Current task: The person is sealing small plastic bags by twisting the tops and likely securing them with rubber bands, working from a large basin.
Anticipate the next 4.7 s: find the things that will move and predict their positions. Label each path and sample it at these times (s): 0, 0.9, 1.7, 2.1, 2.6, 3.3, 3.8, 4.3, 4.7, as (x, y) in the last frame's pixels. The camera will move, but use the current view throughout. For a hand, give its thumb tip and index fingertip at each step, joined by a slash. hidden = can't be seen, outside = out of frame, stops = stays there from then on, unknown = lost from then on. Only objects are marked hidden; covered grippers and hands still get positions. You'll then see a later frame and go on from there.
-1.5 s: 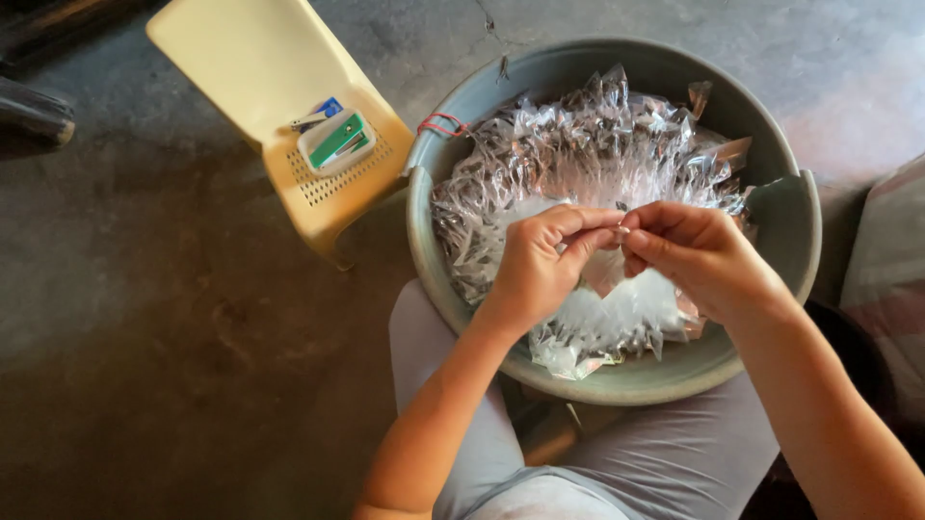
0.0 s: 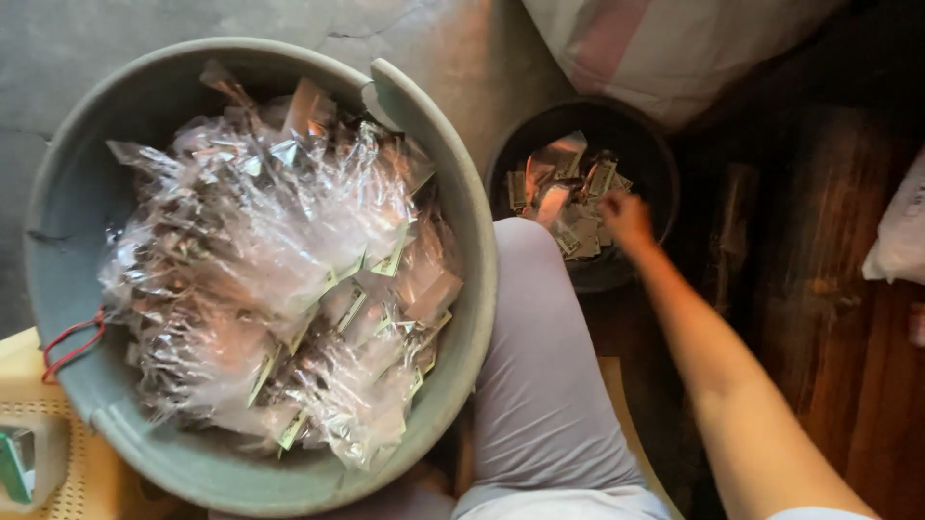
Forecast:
bundle of small clear plastic packets: hidden hidden hidden hidden hidden hidden (229, 366) (254, 433) (303, 422)
thin clear plastic tie strip: hidden hidden (263, 418) (260, 475) (280, 452) (343, 320) (294, 358) (244, 433) (299, 416)
right hand: (603, 204)/(601, 200) (572, 197)/(575, 196) (343, 309)/(344, 309) (284, 390)/(239, 356) (292, 449)/(274, 447) (346, 329)/(345, 319) (299, 365)/(292, 361) (237, 429)/(232, 434) (312, 398)/(335, 408)

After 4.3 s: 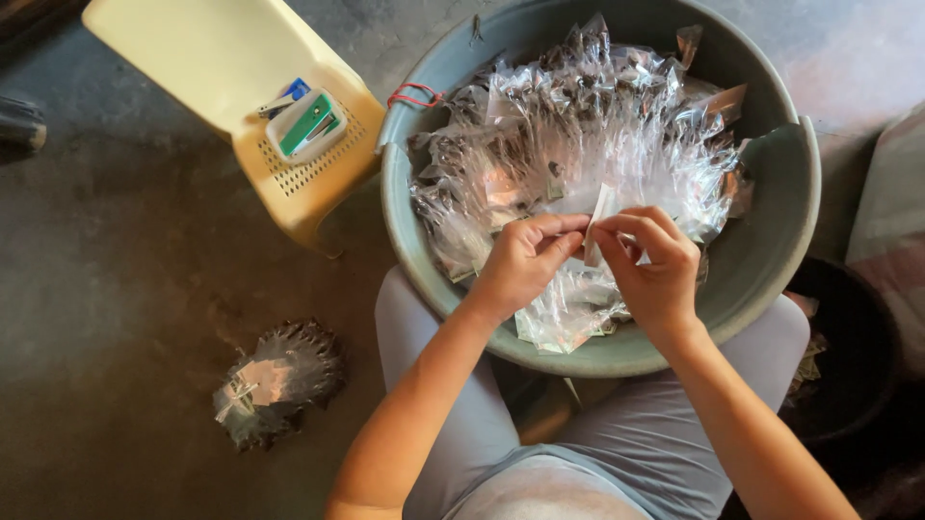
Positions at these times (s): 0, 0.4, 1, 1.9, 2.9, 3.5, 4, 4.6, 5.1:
bundle of small clear plastic packets: (597, 238) (609, 263) (655, 313) (681, 301) (665, 282) (680, 297) (688, 307) (681, 305) (685, 295)
thin clear plastic tie strip: (591, 233) (612, 258) (756, 318) (760, 263) (671, 271) (702, 328) (763, 309) (791, 322) (700, 260)
left hand: (582, 233)/(596, 218) (599, 260)/(600, 256) (702, 326)/(700, 323) (643, 201)/(640, 204) (670, 284)/(679, 266) (667, 306)/(671, 312) (693, 244)/(694, 227) (616, 207)/(625, 219) (670, 265)/(693, 244)
right hand: (594, 226)/(600, 225) (619, 257)/(622, 277) (749, 316)/(798, 324) (739, 254)/(744, 259) (682, 272)/(686, 270) (692, 344)/(704, 326) (782, 310)/(791, 301) (788, 319)/(789, 316) (706, 254)/(708, 252)

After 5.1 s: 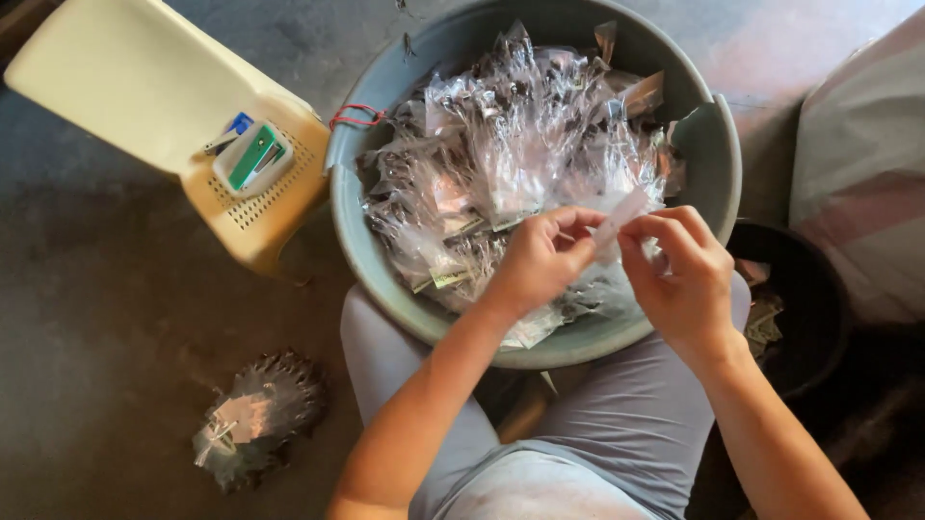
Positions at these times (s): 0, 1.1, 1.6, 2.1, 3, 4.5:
bundle of small clear plastic packets: (614, 274) (615, 272) (605, 254) (613, 262) (599, 261) (627, 246)
thin clear plastic tie strip: (622, 240) (626, 262) (642, 258) (691, 260) (591, 240) (666, 246)
left hand: (598, 248)/(616, 225) (619, 269)/(626, 258) (583, 234)/(585, 230) (660, 272)/(664, 272) (571, 257)/(571, 230) (591, 232)/(578, 217)
right hand: (627, 233)/(626, 231) (627, 267)/(631, 258) (636, 268)/(640, 257) (697, 262)/(703, 275) (598, 240)/(595, 240) (652, 256)/(654, 253)

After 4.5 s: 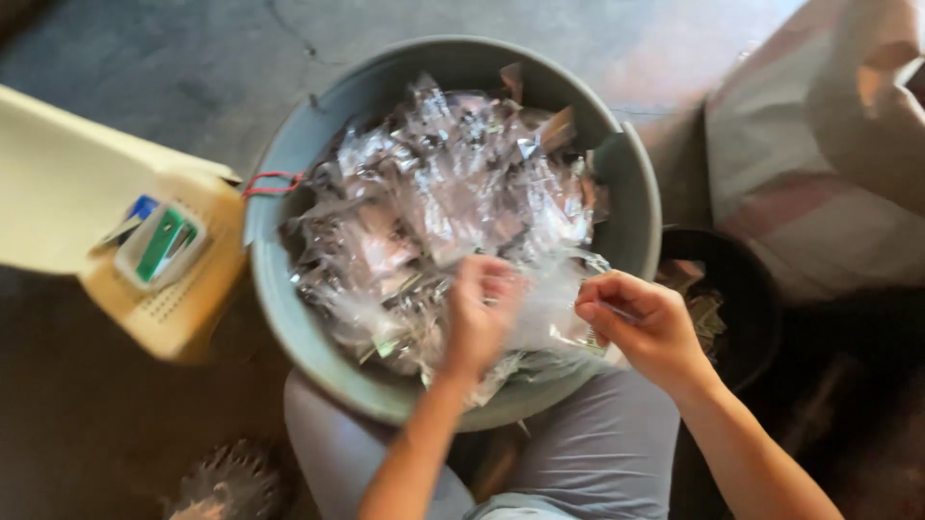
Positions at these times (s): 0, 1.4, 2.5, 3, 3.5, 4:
bundle of small clear plastic packets: (556, 303) (532, 319) (540, 305) (530, 300) (516, 306) (514, 327)
thin clear plastic tie strip: (593, 299) (538, 298) (590, 315) (616, 297) (564, 308) (505, 320)
left hand: (522, 285)/(507, 272) (502, 299)/(501, 294) (516, 306)/(520, 303) (451, 223)/(464, 210) (402, 267)/(405, 269) (494, 316)/(507, 301)
right hand: (582, 310)/(583, 307) (534, 286)/(533, 288) (588, 321)/(595, 314) (634, 297)/(636, 287) (555, 303)/(557, 306) (515, 316)/(510, 322)

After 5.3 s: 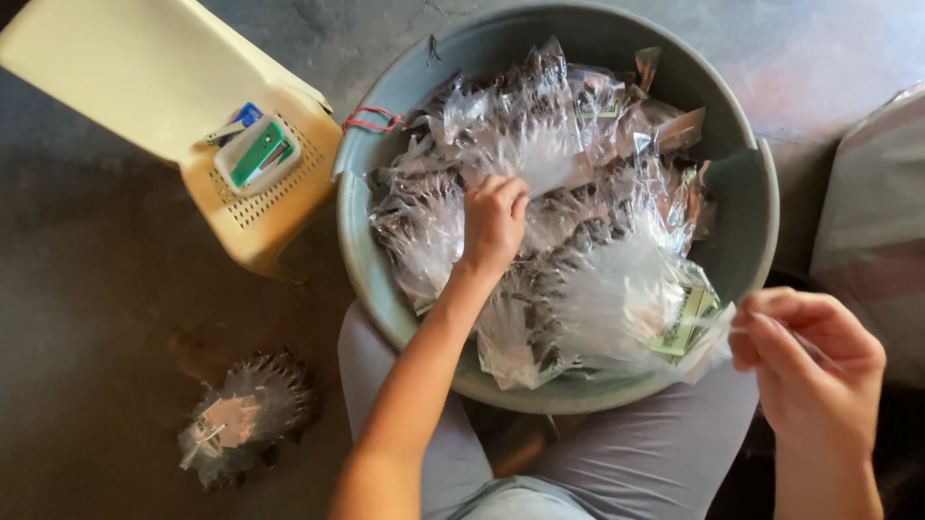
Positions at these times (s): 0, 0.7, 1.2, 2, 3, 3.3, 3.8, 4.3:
bundle of small clear plastic packets: (633, 303) (614, 315) (628, 293) (620, 280) (598, 297) (604, 292) (611, 290) (610, 286)
thin clear plastic tie strip: (740, 325) (619, 279) (675, 292) (709, 282) (622, 266) (635, 271) (628, 271) (638, 291)
left hand: (523, 198)/(527, 193) (594, 274)/(621, 263) (633, 282)/(632, 283) (537, 167)/(541, 165) (615, 277)/(615, 269) (618, 276)/(619, 284) (616, 279)/(634, 263) (610, 282)/(607, 286)
right hand: (758, 326)/(762, 321) (632, 278)/(624, 280) (665, 306)/(668, 288) (703, 296)/(714, 287) (614, 267)/(610, 259) (633, 275)/(638, 268) (641, 274)/(637, 274) (639, 298)/(649, 286)

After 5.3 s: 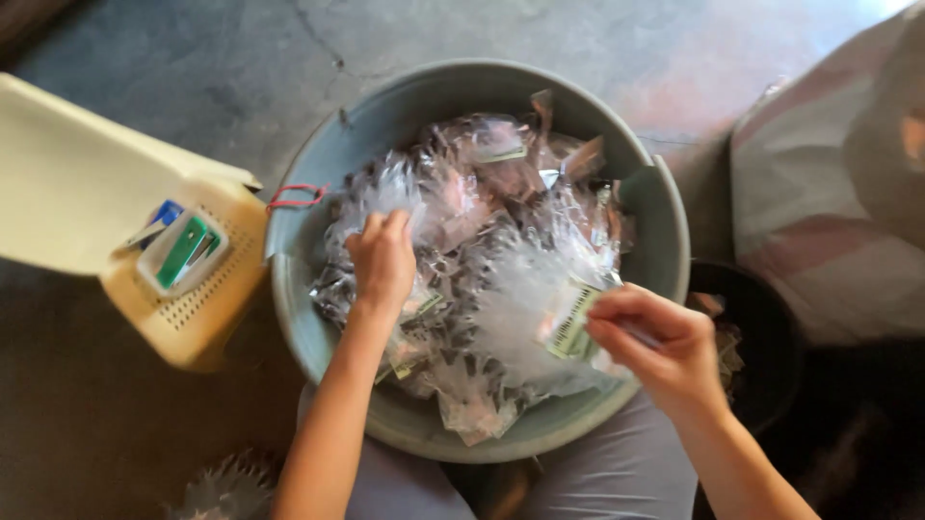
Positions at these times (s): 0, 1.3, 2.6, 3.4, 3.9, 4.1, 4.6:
bundle of small clear plastic packets: (546, 311) (523, 312) (516, 312) (485, 412) (480, 410) (468, 410) (464, 402)
thin clear plastic tie strip: (610, 316) (594, 303) (549, 289) (499, 335) (453, 326) (464, 312) (453, 290)
left hand: (405, 232)/(405, 223) (579, 313)/(582, 307) (475, 263)/(481, 243) (482, 357)/(488, 340) (447, 387)/(428, 321) (480, 336)/(483, 333) (435, 329)/(456, 313)
right hand: (584, 329)/(591, 319) (603, 312)/(600, 300) (526, 275)/(526, 274) (487, 342)/(491, 326) (485, 318)/(478, 323) (474, 312)/(459, 303) (492, 376)/(464, 353)

